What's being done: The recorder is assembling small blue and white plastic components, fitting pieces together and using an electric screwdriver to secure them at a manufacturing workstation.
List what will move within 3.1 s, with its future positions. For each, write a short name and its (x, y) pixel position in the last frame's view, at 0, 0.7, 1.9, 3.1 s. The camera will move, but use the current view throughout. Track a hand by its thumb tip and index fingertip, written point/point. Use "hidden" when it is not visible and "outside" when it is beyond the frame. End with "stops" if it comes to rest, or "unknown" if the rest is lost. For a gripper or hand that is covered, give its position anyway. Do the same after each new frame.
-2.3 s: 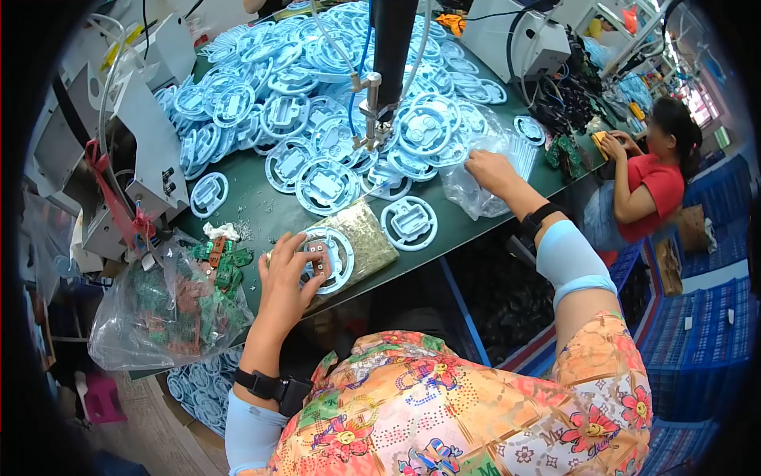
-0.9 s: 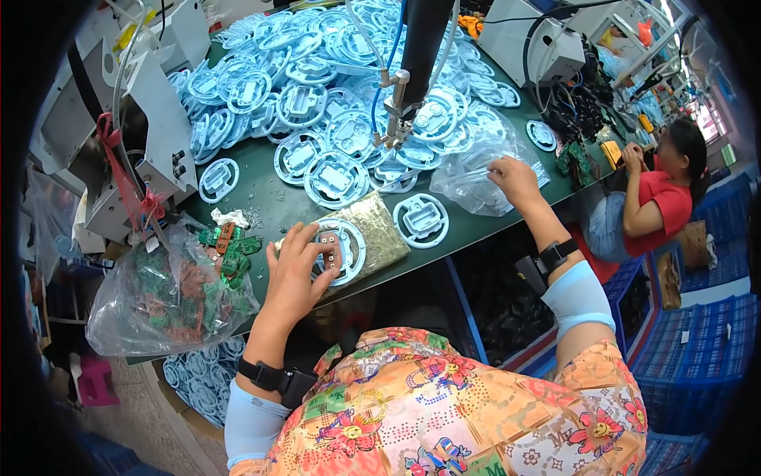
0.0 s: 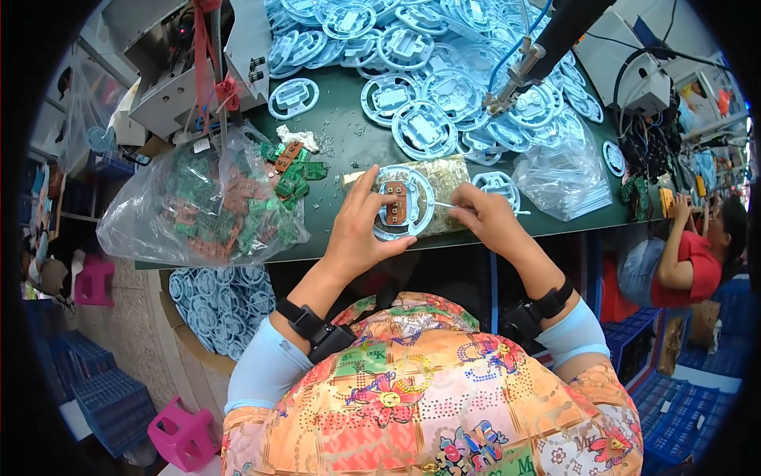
black electric screwdriver: (561, 33) (561, 33) (561, 33) (577, 55)
right hand: (454, 211)/(455, 201) (443, 212)/(444, 205) (535, 109)/(550, 97) (572, 14)/(563, 3)

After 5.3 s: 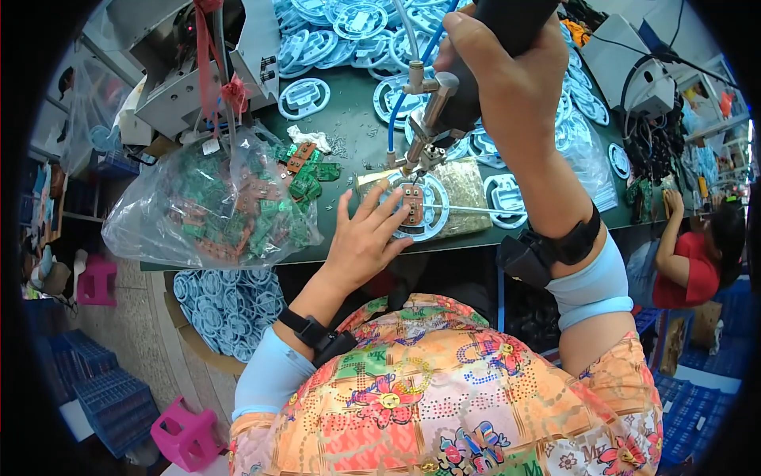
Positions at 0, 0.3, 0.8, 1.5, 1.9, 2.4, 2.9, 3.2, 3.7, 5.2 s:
black electric screwdriver: (482, 65) (474, 64) (469, 64) (516, 89) (564, 94) (515, 97) (519, 97) (507, 95) (518, 95) (599, 63)
left hand: (404, 244)/(405, 209) (403, 246)/(406, 211) (404, 247)/(407, 210) (406, 239)/(406, 213) (405, 225)/(408, 205) (405, 228)/(406, 214) (404, 229)/(404, 215) (400, 227)/(406, 210) (405, 215)/(412, 194) (346, 136)/(345, 124)
right hand: (447, 15)/(465, 12) (446, 14)/(465, 11) (433, 19)/(451, 5) (468, 67)/(488, 37) (582, 27)/outside (486, 67)/(474, 61) (493, 73)/(494, 44) (479, 76)/(479, 50) (479, 68)/(498, 43) (584, 93)/(614, 73)

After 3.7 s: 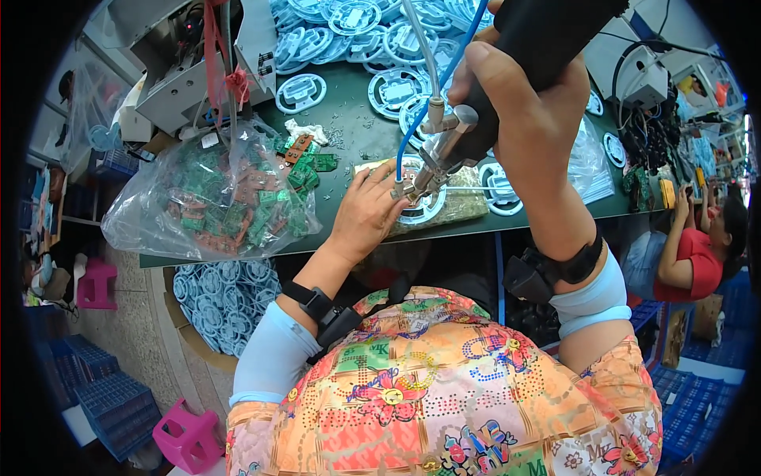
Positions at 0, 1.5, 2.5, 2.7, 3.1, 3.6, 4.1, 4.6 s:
black electric screwdriver: (509, 74) (588, 50) (574, 14) stops
light blue steering wheel front cover: hidden hidden hidden hidden (412, 4) (378, 1) (381, 2) (440, 166)
left hand: (404, 203)/(410, 182) (344, 128)/(343, 116) (426, 43)/(430, 13) (433, 41)/(431, 19) (423, 21)/outside (365, 17)/(362, 12) (371, 10)/(367, 6) (412, 181)/(444, 166)
right hand: (470, 48)/(488, 25) (576, 77)/(605, 58) (539, 177)/(549, 160) (523, 179)/(532, 160) (518, 181)/(527, 162) (517, 176)/(526, 158) (518, 175)/(529, 158) (458, 156)/(442, 145)

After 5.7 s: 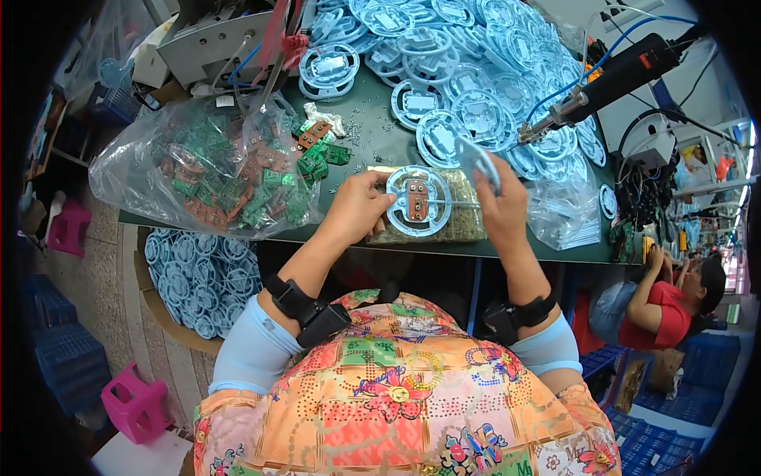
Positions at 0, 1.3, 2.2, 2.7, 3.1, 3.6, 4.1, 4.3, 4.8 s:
light blue steering wheel back shell: (419, 201) (413, 204) (414, 206) (407, 209) stops
thin light blue antenna rod: (465, 203) hidden hidden (462, 255) (457, 260) (462, 262) (460, 262) (461, 262) (462, 246)
black electric screwdriver: (612, 81) (612, 81) (612, 81) (625, 72) (577, 70) (572, 73) (541, 68) (547, 68) (520, 69)
light blue steering wheel front cover: (478, 163) (418, 202) (415, 202) (406, 213) stops
left hand: (394, 198)/(390, 183) (389, 202)/(400, 184) (394, 199)/(390, 195) (375, 213)/(384, 199) (401, 198)/(400, 173) (396, 241)/(392, 162) (396, 243)/(383, 163) (397, 243)/(386, 164) (404, 237)/(372, 157)
right hand: (471, 175)/(478, 153) (416, 238)/(418, 169) (429, 215)/(446, 172) (607, 61)/(604, 54) (572, 37)/(567, 28) (565, 36)/(562, 14) (526, 31)/(531, 31) (531, 43)/(536, 32) (510, 10)/(516, 13)

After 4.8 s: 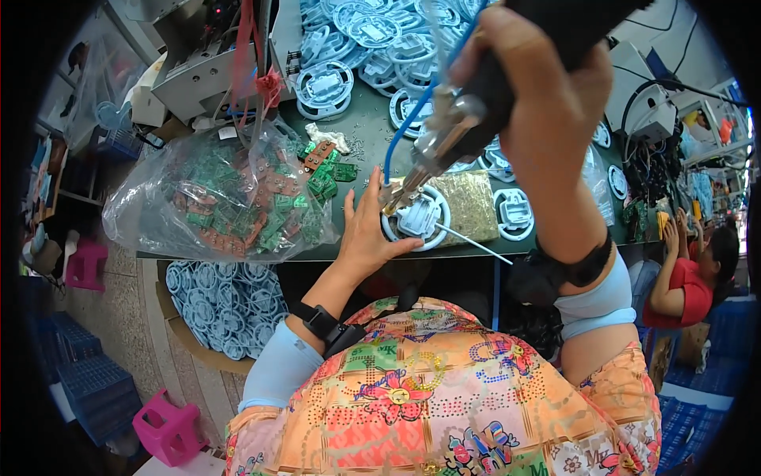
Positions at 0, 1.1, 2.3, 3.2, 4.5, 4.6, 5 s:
light blue steering wheel back shell: (417, 217) (416, 216) (410, 200) (409, 203) stops
thin light blue antenna rod: (477, 245) (481, 240) (472, 197) (471, 199) (467, 197) stops
black electric screwdriver: (505, 74) (582, 89) (543, 113) (553, 117) (502, 131) (512, 133) (513, 122)
light blue steering wheel front cover: (417, 219) (416, 219) (410, 202) (409, 205) stops
left hand: (419, 243)/(378, 170) (417, 256)/(407, 188) (418, 236)/(396, 181) stops
right hand: (487, 14)/(494, 15) (574, 33)/(575, 32) (524, 59)/(542, 47) (551, 53)/(565, 46) (468, 87)/(492, 69) (472, 100)/(494, 81) (477, 84)/(497, 65)

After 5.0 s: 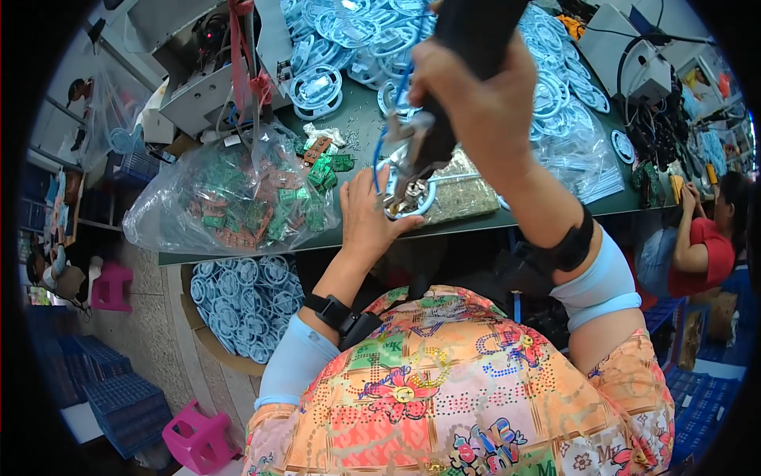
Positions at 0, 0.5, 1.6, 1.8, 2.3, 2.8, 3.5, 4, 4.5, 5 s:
light blue steering wheel back shell: (404, 189) (394, 187) (396, 195) (375, 175) (351, 170) (249, 243) hidden hidden hidden hidden
thin light blue antenna rod: (460, 177) (466, 203) (446, 163) (441, 152) (249, 152) (141, 280) hidden hidden hidden hidden
black electric screwdriver: (458, 74) (508, 61) (548, 41) (568, 43) (567, 29) (552, 5) stops
light blue steering wheel front cover: (404, 192) (394, 190) (396, 197) (375, 176) (350, 165) (250, 240) hidden hidden hidden hidden
light blue steering wheel back shell: (436, 122) (436, 122) (436, 122) (436, 122) (436, 122) (436, 122) (415, 130) (432, 184) (447, 180) (442, 182)
brown and green circuit board: hidden hidden hidden hidden hidden hidden hidden (352, 145) (387, 198) (399, 199)
left hand: (417, 224)/(388, 169) (425, 213)/(430, 190) (400, 213)/(386, 165) (373, 206)/(364, 161) (360, 188)/(337, 155) (236, 260)/(208, 222) (348, 217)/(352, 204) (358, 160)/(352, 151) (393, 208)/(380, 191) (387, 181)/(386, 173)
right hand: (417, 49)/(436, 29) (491, 9)/(508, 0) (534, 5)/outside (548, 15)/(562, 13) (535, 37)/(572, 24) (446, 107)/(454, 79) (442, 140)/(439, 128) (461, 208)/(450, 193) (477, 202)/(461, 187) (473, 203)/(459, 186)

